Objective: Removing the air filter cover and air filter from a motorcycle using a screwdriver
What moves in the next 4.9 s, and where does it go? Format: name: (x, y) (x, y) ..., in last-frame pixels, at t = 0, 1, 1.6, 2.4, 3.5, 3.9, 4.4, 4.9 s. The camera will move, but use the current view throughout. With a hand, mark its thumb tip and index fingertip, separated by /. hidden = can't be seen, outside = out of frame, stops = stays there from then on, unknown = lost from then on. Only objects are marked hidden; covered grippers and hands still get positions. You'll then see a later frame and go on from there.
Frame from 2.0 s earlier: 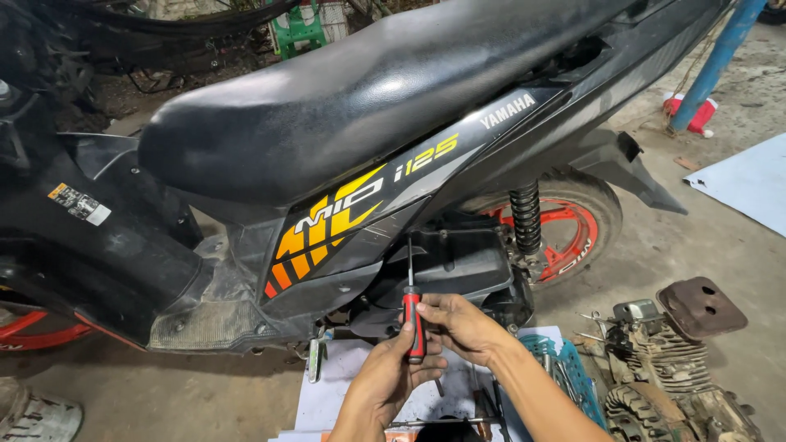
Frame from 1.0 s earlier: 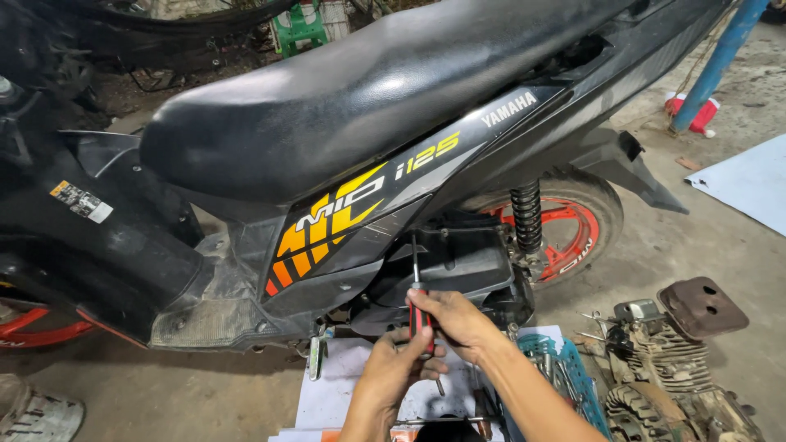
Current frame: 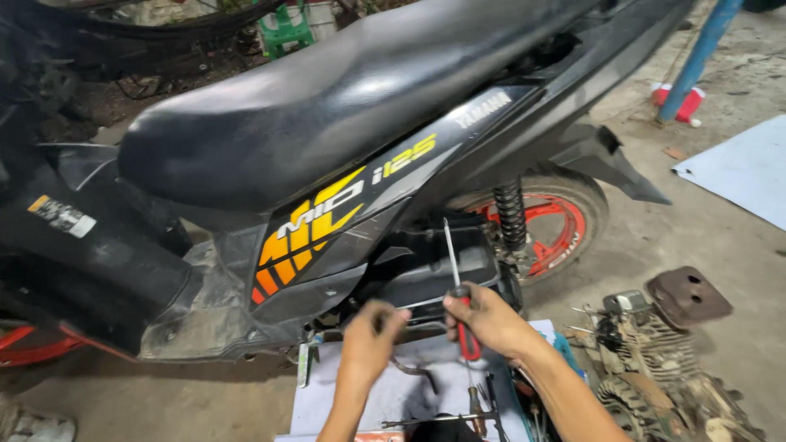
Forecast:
red and black screwdriver: (462, 301) (472, 289) (509, 271) (507, 281) (502, 285) (500, 285) (508, 256) (489, 237)
left hand: (405, 316)/(394, 317) (362, 261)/(354, 267) (364, 267)/(359, 259) (369, 264)/(373, 266) (389, 231)/(387, 242) (393, 246)/(405, 247) (430, 237)/(411, 247) (428, 240)/(414, 248)
right hand: (448, 301)/(447, 307) (455, 299)/(465, 312) (488, 275)/(494, 286) (490, 284)/(493, 297) (485, 290)/(494, 288) (484, 291)/(488, 295) (486, 250)/(489, 252) (480, 232)/(485, 244)

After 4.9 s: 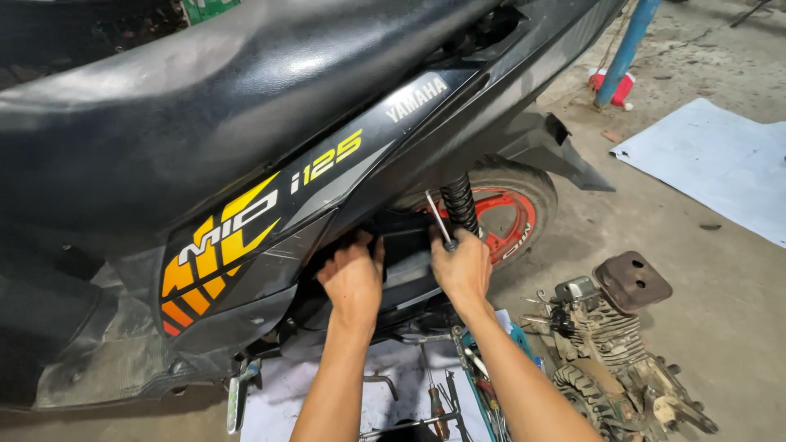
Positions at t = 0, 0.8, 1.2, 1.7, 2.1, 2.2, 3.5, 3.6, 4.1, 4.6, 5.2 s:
red and black screwdriver: (447, 239) (444, 254) (447, 281) (461, 283) (463, 285) (463, 284) (468, 298) (456, 299) (443, 290) (444, 293) (448, 297)
black plastic air filter cover: (400, 268) (400, 268) (400, 268) (400, 268) (400, 268) (400, 268) (400, 268) (380, 274) (373, 274) stops
left hand: (382, 245)/(368, 255) (376, 242)/(363, 246) (374, 241)/(363, 251) (383, 246)/(364, 245) (379, 247)/(363, 254) (376, 249)/(362, 259) (306, 315)/(332, 341) (304, 310)/(342, 331) (322, 295)/(336, 326) (325, 301)/(350, 329) (294, 326)/(302, 322)
right hand: (437, 235)/(443, 247) (430, 251)/(438, 249) (427, 275)/(434, 276) (442, 279)/(449, 282) (443, 280)/(451, 282) (443, 280)/(451, 282) (441, 271)/(460, 291) (435, 266)/(441, 302) (415, 254)/(440, 284) (417, 257)/(443, 283) (425, 261)/(427, 292)

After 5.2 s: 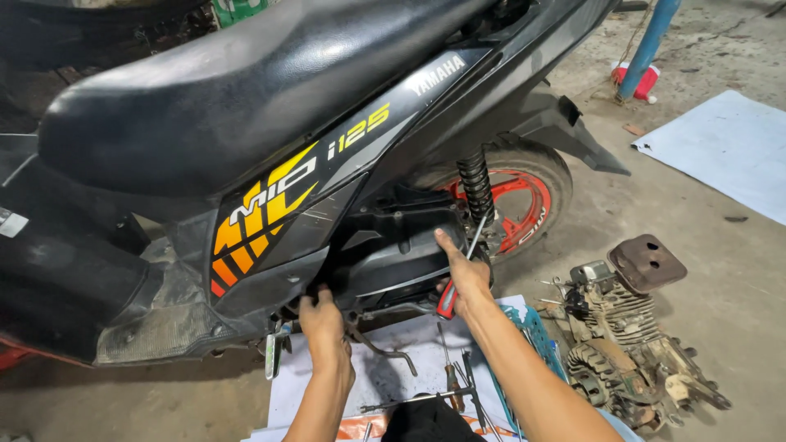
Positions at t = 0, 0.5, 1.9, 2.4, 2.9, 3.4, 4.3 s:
red and black screwdriver: (462, 268) (460, 268) (469, 277) (467, 298) (479, 275) (480, 274) (490, 273)
left hand: (321, 292)/(327, 290) (320, 276)/(326, 287) (319, 276)/(316, 294) (317, 291)/(319, 297) (321, 284)/(324, 296) (321, 287)/(324, 283) (321, 262)/(320, 296)
right hand: (441, 233)/(443, 264) (442, 233)/(445, 262) (444, 240)/(461, 265) (445, 255)/(451, 283) (457, 242)/(463, 269) (461, 239)/(456, 267) (476, 231)/(469, 255)

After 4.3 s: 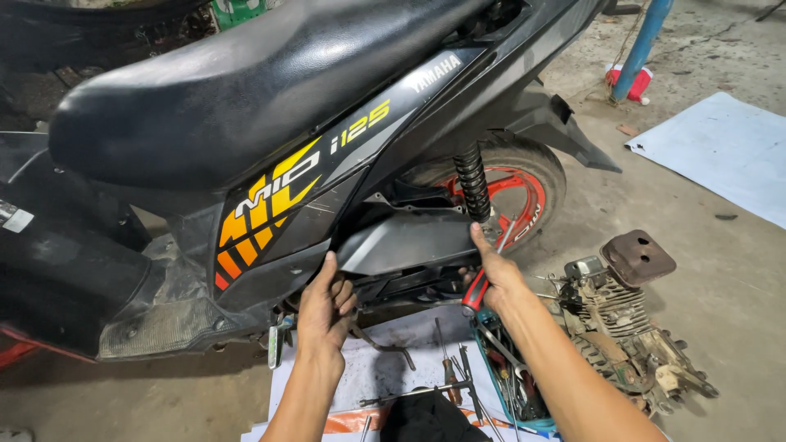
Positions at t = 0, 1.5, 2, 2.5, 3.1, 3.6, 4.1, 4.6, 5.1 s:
red and black screwdriver: (489, 268) (573, 366) (508, 355) (512, 343) (425, 258) (466, 277) (512, 298) (516, 320) (501, 327)
black plastic air filter cover: (405, 248) (463, 345) (409, 376) (416, 375) (384, 372) (391, 372) (414, 380) (427, 388) (439, 408)
air filter with pink element: hidden (414, 241) (414, 241) (414, 241) (404, 232) (426, 245) (473, 303) (472, 299) (462, 302)
left hand: (325, 256)/(324, 289) (352, 342)/(375, 340) (286, 365)/(332, 349) (362, 395)/(356, 376) (315, 377)/(323, 382) (330, 374)/(330, 375) (361, 368)/(364, 371) (382, 376)/(379, 380) (390, 382)/(384, 406)
right hand: (475, 227)/(468, 251) (577, 325)/(549, 324) (482, 362)/(480, 327) (484, 328)/(482, 321) (416, 274)/(419, 235) (438, 285)/(443, 243) (488, 298)/(478, 302) (487, 325)/(496, 312) (474, 325)/(477, 309)

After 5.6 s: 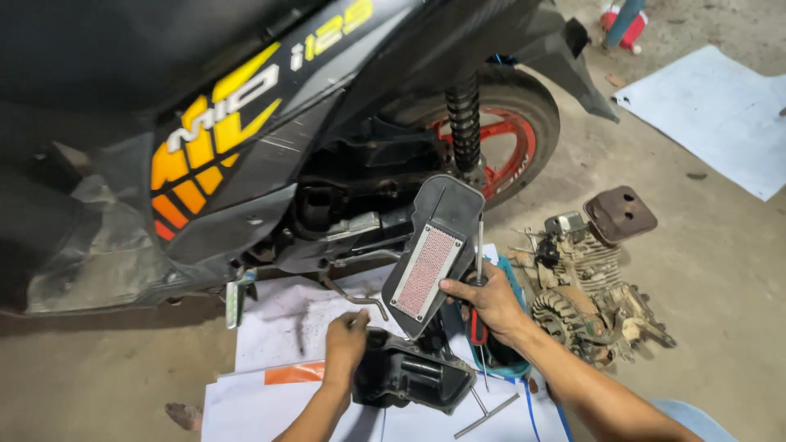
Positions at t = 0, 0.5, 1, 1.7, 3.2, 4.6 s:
red and black screwdriver: (478, 289) (475, 279) hidden hidden (336, 378) hidden
air filter with pink element: (431, 258) (415, 263) (379, 265) (377, 299) (303, 412) (351, 314)
left hand: (365, 312)/(367, 322) (389, 270)/(385, 246) (388, 284)/(372, 240) (358, 268)/(372, 300) (304, 381)/(294, 414) (348, 279)/(347, 298)
right hand: (445, 287)/(450, 273) (447, 272)/(441, 264) (391, 332)/(400, 276) (415, 286)/(406, 309) (350, 405)/(341, 396) (438, 295)/(441, 286)

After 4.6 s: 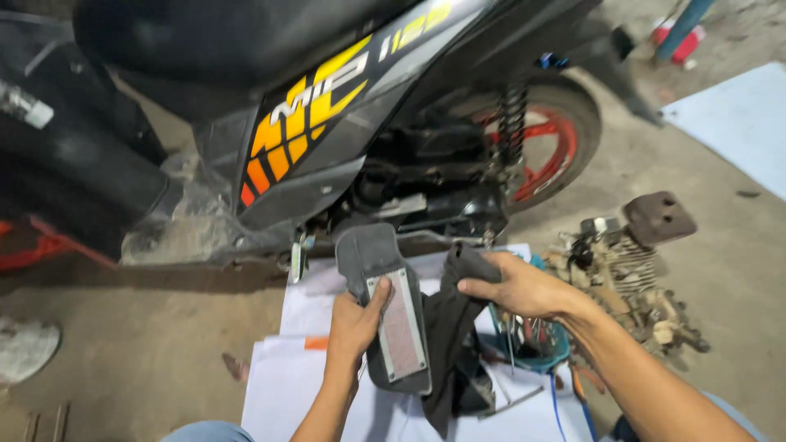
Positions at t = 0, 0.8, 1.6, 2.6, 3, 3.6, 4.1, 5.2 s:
air filter with pink element: (388, 313) (380, 296) (388, 314) (422, 339) (423, 337) (427, 325) (419, 314) (387, 286)
dark cloth rag: (454, 325) (437, 322) (440, 342) (442, 280) (446, 281) (462, 273) (460, 276) (428, 357)
left hand: (390, 279)/(385, 299) (377, 266)/(383, 285) (392, 281)/(395, 293) (440, 327)/(420, 325) (432, 327)/(415, 333) (406, 301)/(430, 310) (406, 296)/(419, 301) (352, 272)/(394, 272)
right hand: (463, 289)/(465, 285) (446, 326)/(416, 296) (455, 336)/(426, 326) (467, 293)/(429, 262) (468, 286)/(434, 266) (457, 285)/(443, 257) (481, 280)/(445, 264) (417, 377)/(396, 364)

